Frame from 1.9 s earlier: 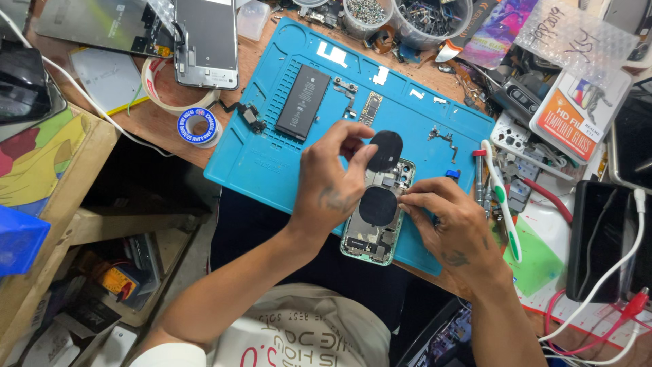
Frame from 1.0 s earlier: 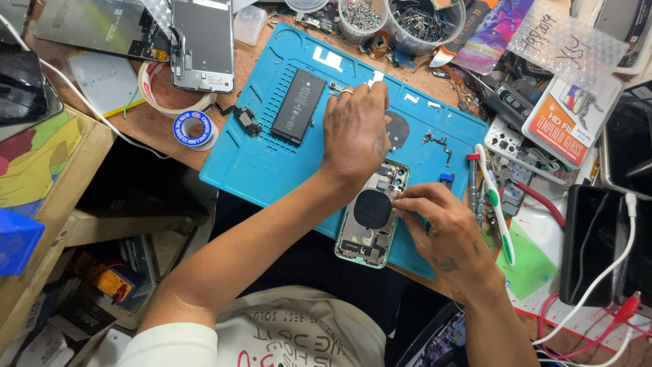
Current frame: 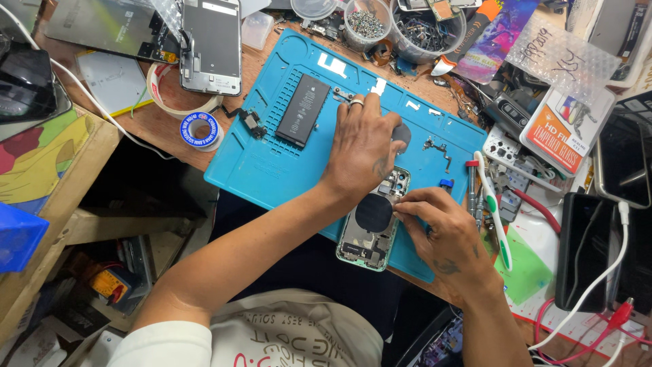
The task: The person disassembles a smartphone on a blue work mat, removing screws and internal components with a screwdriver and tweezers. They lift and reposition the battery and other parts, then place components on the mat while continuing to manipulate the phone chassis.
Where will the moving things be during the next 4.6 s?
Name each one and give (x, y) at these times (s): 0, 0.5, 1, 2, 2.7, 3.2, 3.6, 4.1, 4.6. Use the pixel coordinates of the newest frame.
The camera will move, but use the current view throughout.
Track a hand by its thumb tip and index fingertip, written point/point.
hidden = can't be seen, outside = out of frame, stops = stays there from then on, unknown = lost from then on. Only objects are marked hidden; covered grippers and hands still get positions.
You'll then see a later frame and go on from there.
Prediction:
left hand: (400, 147)/(392, 135) (397, 148)/(392, 132) (394, 146)/(392, 130) (394, 143)/(395, 129) (352, 198)/(365, 188) (362, 266)/(353, 225) (359, 276)/(348, 233) (350, 270)/(347, 236) (351, 270)/(346, 238)
right hand: (397, 218)/(396, 207) (397, 217)/(396, 208) (397, 218)/(397, 207) (398, 217)/(398, 207) (406, 214)/(406, 204) (427, 195)/(428, 188) (457, 179)/(461, 174) (461, 212)/(465, 202) (478, 234)/(482, 221)

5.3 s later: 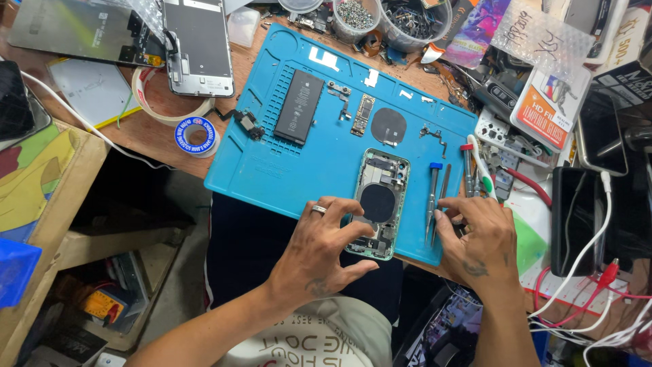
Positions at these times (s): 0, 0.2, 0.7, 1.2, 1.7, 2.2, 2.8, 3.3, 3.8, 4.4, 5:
metal tweezers: (441, 202) (442, 201) (444, 195) (442, 193) (446, 195) (499, 225) (448, 258) (449, 259) (447, 263) (446, 267) (442, 274)
left hand: (372, 272)/(365, 238) (372, 273)/(365, 239) (369, 268)/(367, 241) (369, 262)/(367, 238) (373, 263)/(370, 236) (375, 266)/(374, 235) (378, 266)/(376, 234) stops
right hand: (438, 217)/(442, 206) (438, 210)/(446, 208) (420, 199)/(435, 209) (423, 212)/(438, 219) (445, 212)/(455, 196) (477, 221)/(479, 220) (426, 254)/(443, 249) (422, 253)/(440, 250) (421, 255)/(437, 253) (420, 258)/(437, 259) (417, 264)/(431, 262)

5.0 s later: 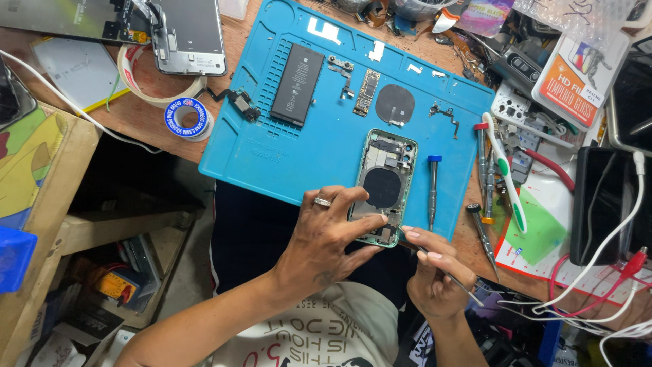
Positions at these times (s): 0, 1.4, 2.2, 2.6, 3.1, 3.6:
metal tweezers: (444, 270) (474, 254) (468, 249) (467, 248) (466, 247) (503, 248)
right hand: (421, 253)/(436, 252) (439, 246)/(481, 237) (431, 241)/(465, 235) (431, 240)/(465, 236) (428, 240)/(459, 235) (475, 243)/(486, 234)

